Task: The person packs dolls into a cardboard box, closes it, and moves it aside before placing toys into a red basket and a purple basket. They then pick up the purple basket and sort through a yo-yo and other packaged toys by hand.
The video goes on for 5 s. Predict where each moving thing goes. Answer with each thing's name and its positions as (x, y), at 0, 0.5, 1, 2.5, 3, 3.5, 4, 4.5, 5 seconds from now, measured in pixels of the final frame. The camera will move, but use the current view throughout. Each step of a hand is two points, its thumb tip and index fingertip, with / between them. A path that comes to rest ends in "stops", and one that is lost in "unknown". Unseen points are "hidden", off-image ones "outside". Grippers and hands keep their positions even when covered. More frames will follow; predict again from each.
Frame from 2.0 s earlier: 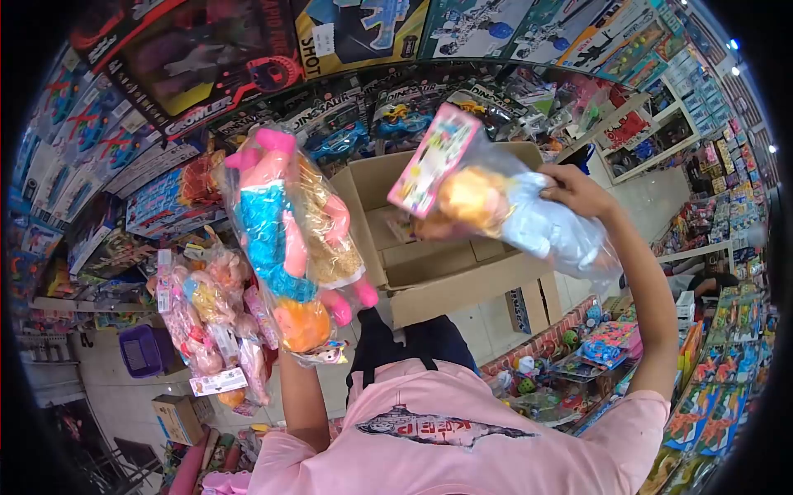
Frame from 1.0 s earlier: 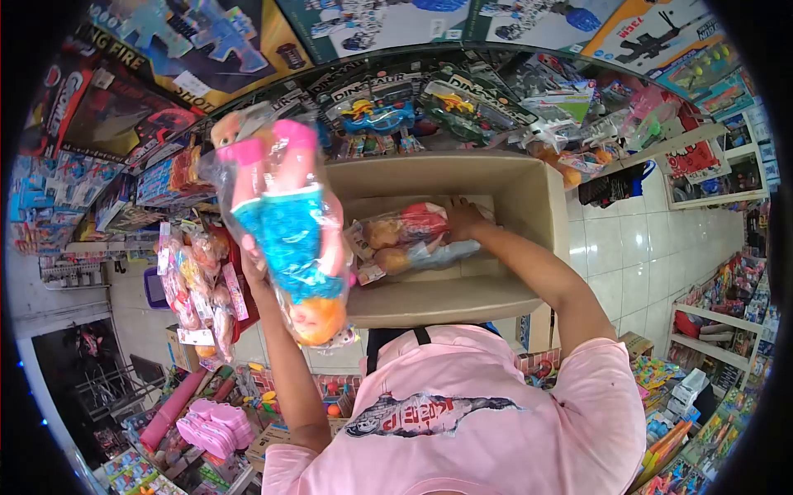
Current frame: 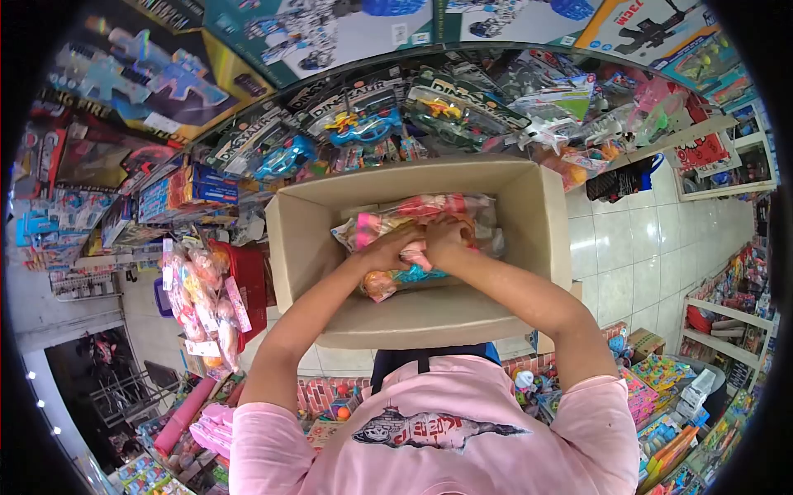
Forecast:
bagged dolls in turquoise and gold dresses: (409, 254) (392, 279) stops
bagged doll in blue top and yellow skirt: (204, 275) (204, 275) (204, 275) (193, 295) (191, 311) (184, 325) (185, 324) (202, 333) (190, 337)
bagged doll in white and pink dotted outfit: hidden hidden (256, 303) hidden (284, 315) (281, 315) (239, 324) (222, 309) (209, 321)
left hand: (411, 266)/(428, 235) (341, 324)/(340, 304) (332, 420)/(333, 418) (169, 306)/(182, 301) (173, 324)/(170, 305) (170, 340)/(175, 323) (153, 321)/(169, 313) (163, 326)/(178, 317) (157, 335)/(170, 329)
right hand: (434, 260)/(443, 229) (406, 290)/(413, 275) (428, 369)/(438, 358) (176, 332)/(185, 325) (220, 341)/(233, 337) (223, 338)/(232, 330) (174, 358)/(178, 344) (201, 345)/(213, 340) (199, 355)/(211, 341)

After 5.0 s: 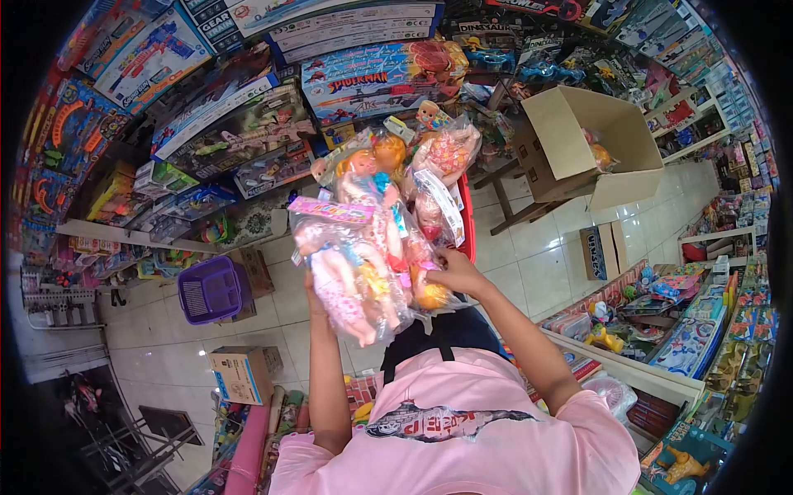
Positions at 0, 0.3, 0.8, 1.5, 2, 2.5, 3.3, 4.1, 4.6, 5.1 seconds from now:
bagged doll in blue top and yellow skirt: (372, 272) (386, 267) (477, 232) (524, 158) (535, 141) (581, 145) (597, 147) (601, 149) stops
bagged doll in white and pink dotted outfit: (335, 282) (347, 284) (431, 245) (488, 172) (506, 167) (575, 183) (590, 171) (601, 173) (596, 163) hidden
bagged doll in red floral dress: (421, 260) (485, 259) (642, 222) (654, 130) (593, 123) (588, 123) (595, 116) hidden hidden hidden
bagged doll in white floral dress with red collar: (389, 229) (429, 220) (605, 201) (612, 110) (603, 85) (622, 80) (619, 118) (589, 131) stops
left hand: (310, 272)/(339, 259) (329, 281)/(356, 256) (499, 266)/(504, 237) (568, 169)/(559, 152) (600, 160)/(581, 142) (641, 158)/(616, 138) (613, 152)/(614, 127) (620, 157)/(615, 137) (529, 320)/(524, 322) (489, 360)/(491, 363)
right hand: (429, 278)/(434, 257) (514, 284)/(504, 265) (648, 275)/(628, 234) (662, 165)/(661, 144) (608, 134)/(599, 119) (601, 132)/(589, 112) (633, 153)/(619, 116) (622, 152)/(614, 129) (588, 243)/(585, 236) (569, 266)/(573, 266)

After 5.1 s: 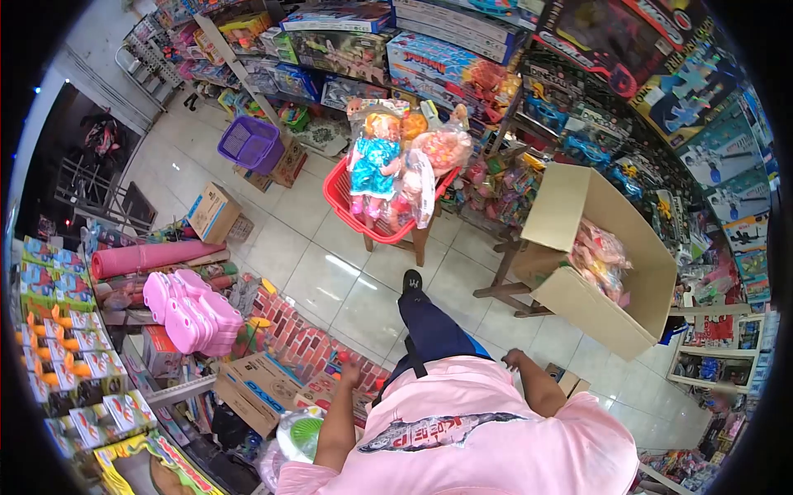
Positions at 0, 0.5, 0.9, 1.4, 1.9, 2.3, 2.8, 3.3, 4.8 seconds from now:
bagged blonde doll in turquoise dress: (373, 165) (373, 165) (378, 172) (365, 148) (352, 135) (333, 173) (358, 167) (351, 187) (507, 286)
bagged baby doll in blue floral outfit: (413, 192) (413, 192) (419, 188) (413, 189) (359, 142) (329, 139) (330, 159) (307, 199) (426, 295)
bagged doll in orange floral skirt: (440, 150) (440, 150) (440, 150) (440, 150) (440, 150) (440, 150) (431, 156) (431, 129) (614, 258)
left hand: (358, 357)/(358, 362) (334, 179)/(331, 177) (360, 140)/(353, 141) (351, 119)/(361, 120) (330, 105)/(343, 106) (313, 115)/(329, 113) (311, 129)/(326, 135) (289, 172)/(301, 173) (453, 293)/(457, 291)
right hand: (498, 359)/(503, 364) (445, 179)/(451, 183) (397, 198)/(417, 211) (411, 196)/(422, 198) (375, 107)/(390, 106) (335, 95)/(348, 93) (425, 160)/(424, 133) (434, 126)/(440, 121) (624, 253)/(615, 243)

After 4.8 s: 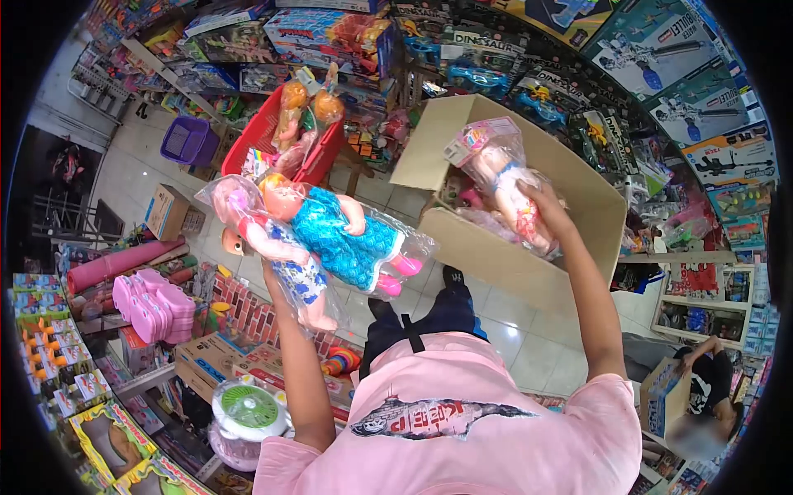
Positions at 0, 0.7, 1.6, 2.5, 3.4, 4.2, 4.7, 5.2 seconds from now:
bagged blonde doll in turquoise dress: (344, 235) (534, 172) (534, 162) (529, 172) stops
bagged baby doll in blue floral outfit: (283, 254) (479, 180) (504, 176) (517, 180) stops
bagged doll in orange floral skirt: (511, 192) (506, 221) stops
bagged blonde doll in gold dress: (290, 120) (290, 120) (290, 120) (290, 120) (288, 118) (261, 87) (271, 118) (281, 150)
bagged baby doll in pink floral outfit: (295, 156) (295, 156) (295, 156) (295, 156) (300, 159) (247, 107) (253, 129) (264, 139)
left hand: (282, 248)/(293, 246) (475, 176)/(477, 179) (479, 189)/(470, 179) (293, 338)/(289, 337) (279, 133)/(270, 126) (230, 113)/(252, 112) (231, 113)/(247, 113) (256, 109)/(265, 103)
right hand: (523, 184)/(517, 175) (580, 170)/(555, 169) (527, 202)/(530, 169) (455, 308)/(460, 315) (286, 158)/(310, 171) (212, 122)/(229, 109) (304, 103)/(330, 95) (305, 120)/(327, 119)

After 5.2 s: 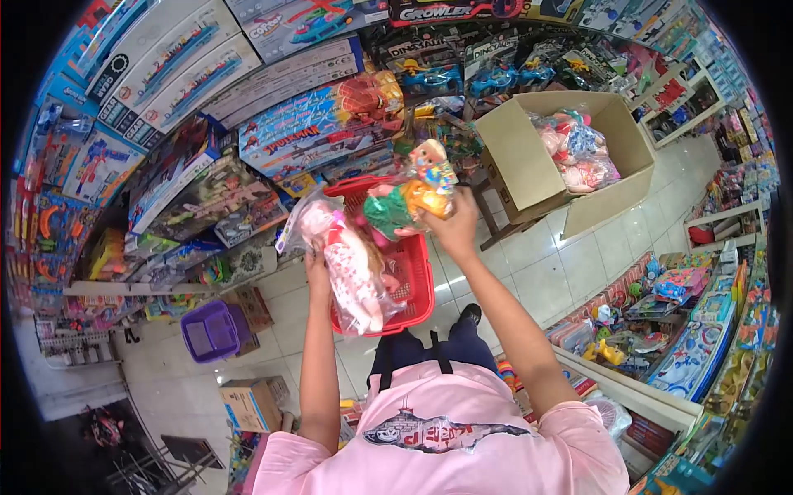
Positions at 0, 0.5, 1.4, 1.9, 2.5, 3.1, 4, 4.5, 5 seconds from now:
large cardboard box with green tape: (567, 158) (567, 158) (567, 158) (567, 158) (567, 158) (567, 158) (567, 158) (568, 149) (556, 144)
bagged blonde doll in gold dress: (375, 262) (395, 258) (527, 158) (614, 89) (593, 127) (609, 147) (609, 147) (609, 147) hidden
bagged baby doll in pink floral outfit: (347, 266) (370, 256) (463, 190) (624, 146) (592, 150) (618, 173) (618, 173) hidden hidden
bagged blonde doll in green dress: (394, 210) (489, 231) (624, 262) (648, 162) (627, 120) (618, 145) hidden hidden hidden
left hand: (319, 245)/(315, 234) (350, 238)/(345, 229) (441, 179)/(443, 169) (607, 126)/(619, 113) (628, 147)/(630, 143) (607, 172)/(597, 167) (609, 189)/(601, 171) (588, 197)/(586, 170) (577, 143)/(544, 130)
right hand: (424, 214)/(443, 198) (547, 239)/(557, 229) (672, 291)/(669, 284) (687, 187)/(682, 189) (649, 131)/(655, 119) (655, 165)/(656, 167) (660, 171)/(654, 156) (656, 163)/(651, 149) (626, 104)/(615, 96)

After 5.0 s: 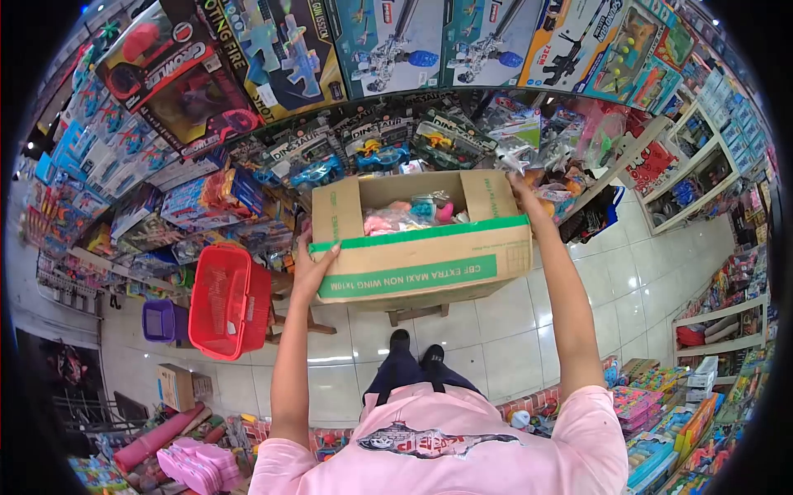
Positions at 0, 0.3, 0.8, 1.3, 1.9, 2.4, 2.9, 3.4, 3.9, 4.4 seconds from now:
large cardboard box with green tape: (419, 235) (422, 245) (422, 246) (420, 249) (424, 255) (445, 278) (445, 282) (437, 286) (444, 291) (536, 310)
left hand: (337, 248)/(314, 231) (340, 254)/(313, 232) (366, 258)/(332, 218) (370, 256)/(331, 218) (368, 254)/(334, 220) (390, 255)/(371, 212) (396, 249)/(372, 202) (366, 185)/(364, 192) (414, 207)/(394, 198) (557, 233)/(547, 223)
right hand: (503, 184)/(504, 174) (493, 201)/(507, 183) (404, 259)/(408, 219) (400, 251)/(420, 215) (519, 191)/(524, 201) (549, 260)/(547, 269) (556, 289)/(557, 278) (543, 330)/(550, 297) (555, 319)/(549, 318) (621, 357)/(607, 351)

